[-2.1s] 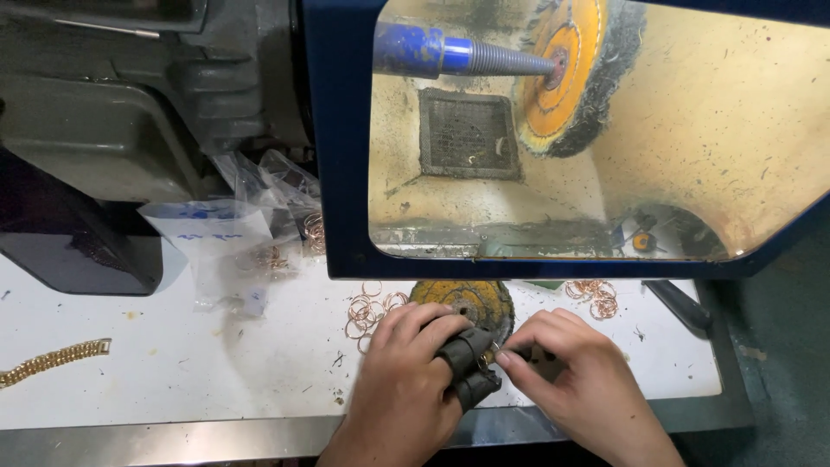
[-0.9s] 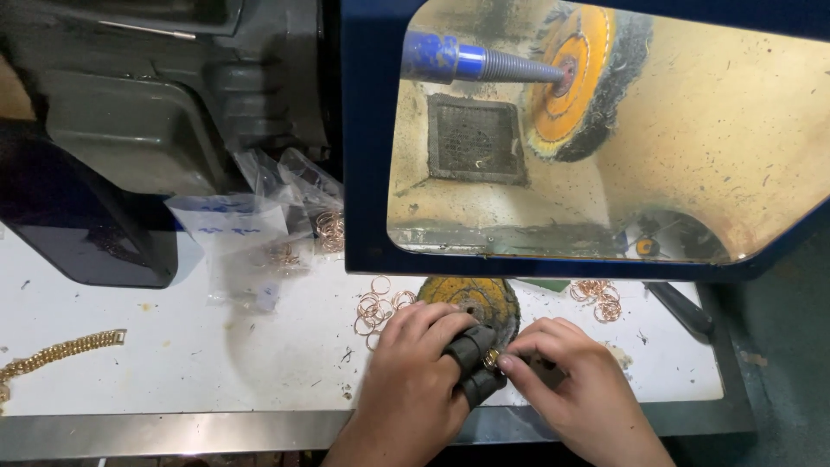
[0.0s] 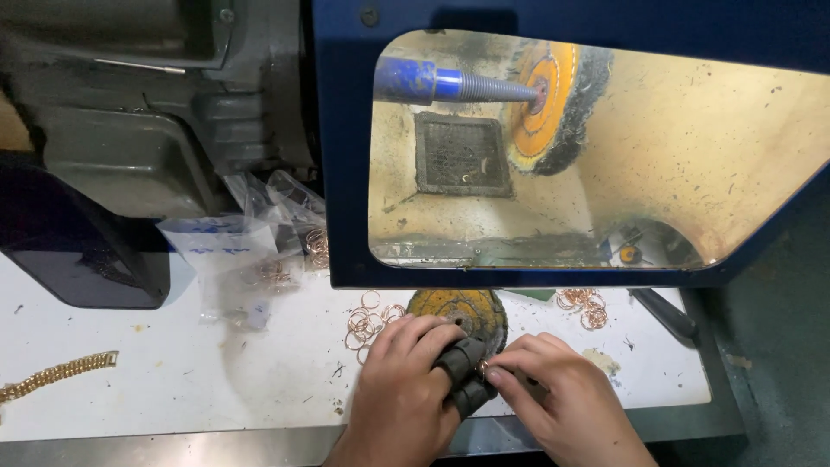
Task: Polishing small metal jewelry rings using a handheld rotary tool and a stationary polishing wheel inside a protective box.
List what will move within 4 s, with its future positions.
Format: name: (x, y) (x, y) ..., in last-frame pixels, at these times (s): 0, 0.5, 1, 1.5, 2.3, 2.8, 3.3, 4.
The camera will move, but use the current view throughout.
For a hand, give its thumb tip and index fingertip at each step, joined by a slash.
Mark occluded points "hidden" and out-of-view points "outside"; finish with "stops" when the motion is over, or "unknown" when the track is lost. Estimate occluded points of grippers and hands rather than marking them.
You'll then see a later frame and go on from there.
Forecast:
left hand: (463, 386)/(463, 355) (464, 384)/(462, 359) (467, 389)/(465, 351) (457, 397)/(462, 357) (466, 394)/(464, 368) (488, 388)/(470, 341) (478, 387)/(463, 353) (461, 385)/(458, 354)
right hand: (489, 373)/(484, 376) (486, 375)/(488, 381) (486, 370)/(497, 366) (483, 374)/(508, 359) outside unknown

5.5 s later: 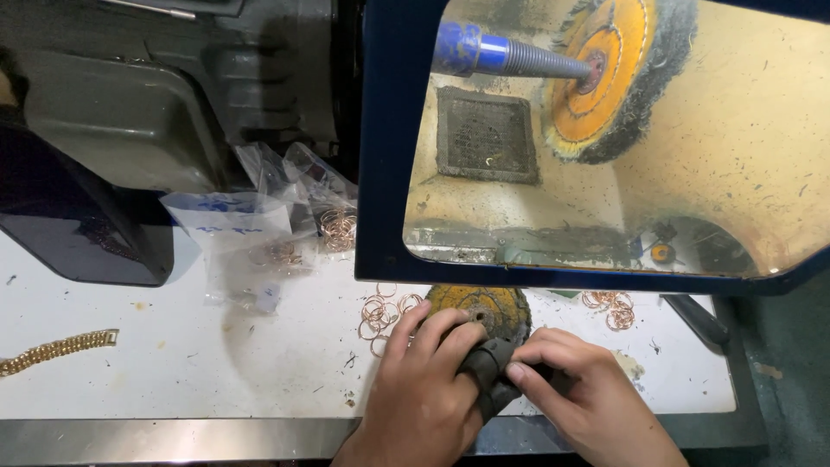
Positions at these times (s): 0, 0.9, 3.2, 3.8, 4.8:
handheld rotary tool: hidden hidden (613, 422) (633, 361) (580, 377)
left hand: (497, 382)/(477, 370) (484, 398)/(479, 371) (497, 397)/(484, 364) (489, 398)/(494, 361) (476, 400)/(491, 373)
right hand: (508, 368)/(514, 383) (542, 380)/(502, 370) (606, 440)/(625, 403) (606, 370)/(636, 338) (540, 390)/(555, 355)

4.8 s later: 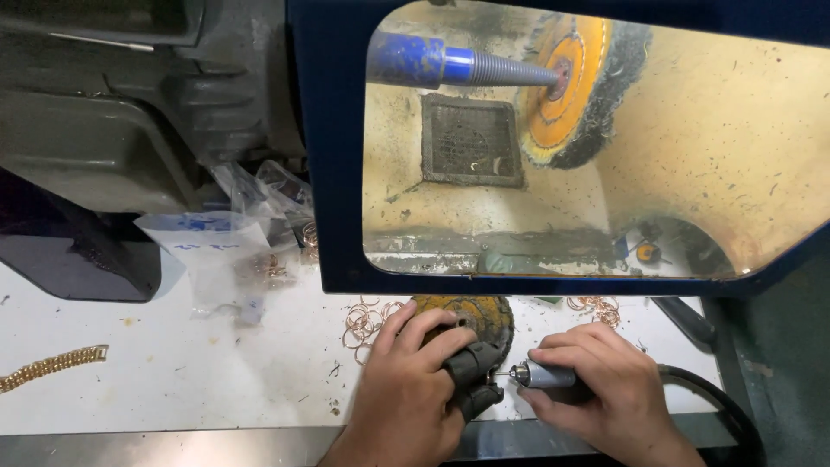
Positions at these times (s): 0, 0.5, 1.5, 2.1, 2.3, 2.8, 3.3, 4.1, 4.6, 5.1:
left hand: (455, 403)/(470, 376) (466, 397)/(486, 368) (489, 393)/(490, 362) (464, 399)/(482, 370) (480, 394)/(485, 365) (466, 398)/(481, 366) (454, 405)/(471, 383) (484, 394)/(488, 363) (474, 395)/(489, 365) (457, 401)/(486, 367)

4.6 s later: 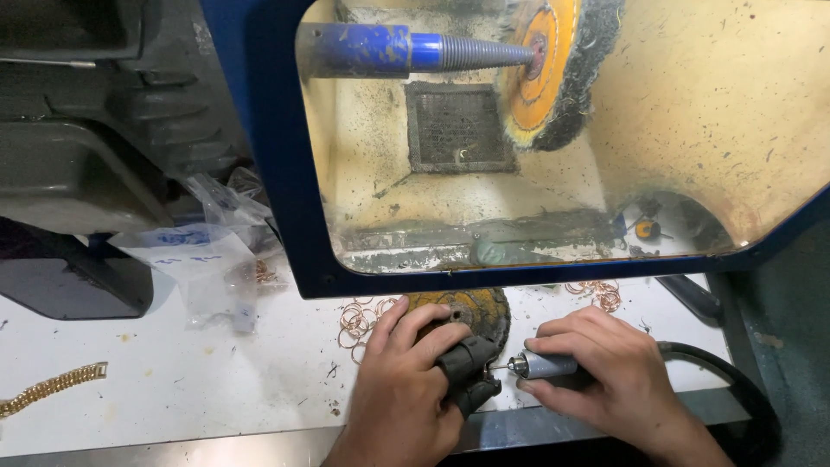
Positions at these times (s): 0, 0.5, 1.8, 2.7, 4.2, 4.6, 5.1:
small bunch of rose-gold rings: (488, 372) (488, 370) hidden (455, 370) hidden hidden hidden
handheld rotary tool: (556, 363) (558, 361) (623, 348) (613, 342) hidden hidden hidden
left hand: (472, 387)/(485, 356) (455, 394)/(482, 358) (460, 402)/(466, 381) (445, 389)/(440, 342) (333, 384)/(323, 328) (327, 383)/(313, 323) (321, 377)/(313, 320)
right hand: (520, 384)/(530, 347) (520, 382)/(532, 345) (581, 343)/(616, 330) (577, 329)/(605, 310) unknown

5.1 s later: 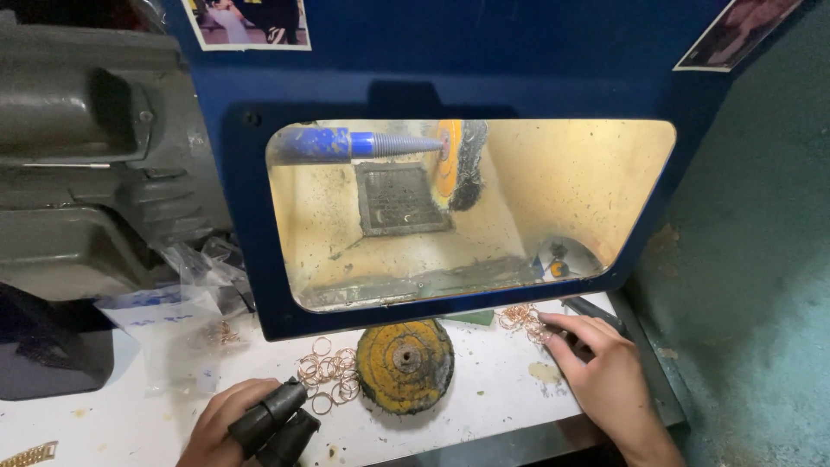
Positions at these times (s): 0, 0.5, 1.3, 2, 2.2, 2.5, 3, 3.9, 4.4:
small bunch of rose-gold rings: (538, 330) (537, 326) (432, 377) (430, 380) (432, 381) (430, 384) (430, 391) (429, 404) (420, 400)
left hand: (281, 441)/(274, 384) (295, 434)/(280, 385) (307, 427)/(287, 385) (308, 425)/(288, 386) (309, 428)/(291, 378) (392, 445)/(379, 371) (416, 425)/(421, 375) (416, 409)/(416, 386) (429, 414)/(417, 377)
right hand: (547, 339)/(543, 321) (546, 334)/(546, 320) (442, 389)/(437, 376) (437, 387)/(438, 389) (435, 384)/(441, 391) (431, 387)/(441, 387) (432, 384)/(440, 376) (427, 396)/(433, 379) (424, 402)/(423, 388)

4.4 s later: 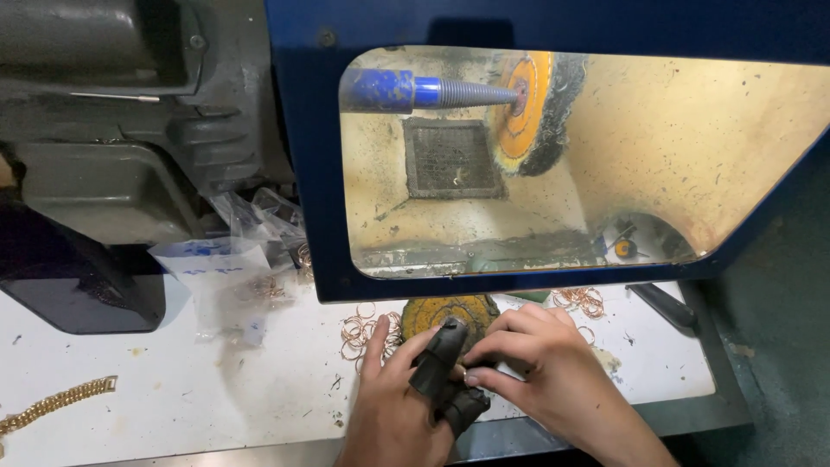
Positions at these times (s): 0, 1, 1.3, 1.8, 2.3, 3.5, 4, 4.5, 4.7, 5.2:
single thin rose-gold ring: (585, 335) (585, 335) (585, 335) (537, 340) (490, 350) hidden hidden hidden hidden hidden
left hand: (474, 392)/(463, 353) (477, 394)/(460, 360) (477, 398)/(457, 355) (480, 395)/(456, 351) (460, 398)/(451, 359) (456, 398)/(451, 368) (447, 400)/(451, 370) (449, 398)/(452, 368) stops
right hand: (467, 378)/(467, 365) (592, 338)/(588, 320) (598, 343)/(593, 320) (542, 343)/(545, 337) (493, 356)/(490, 352) (493, 372)/(490, 359) (496, 383)/(490, 371) (503, 391)/(482, 366) (506, 388)/(481, 367) (470, 387)/(485, 367)

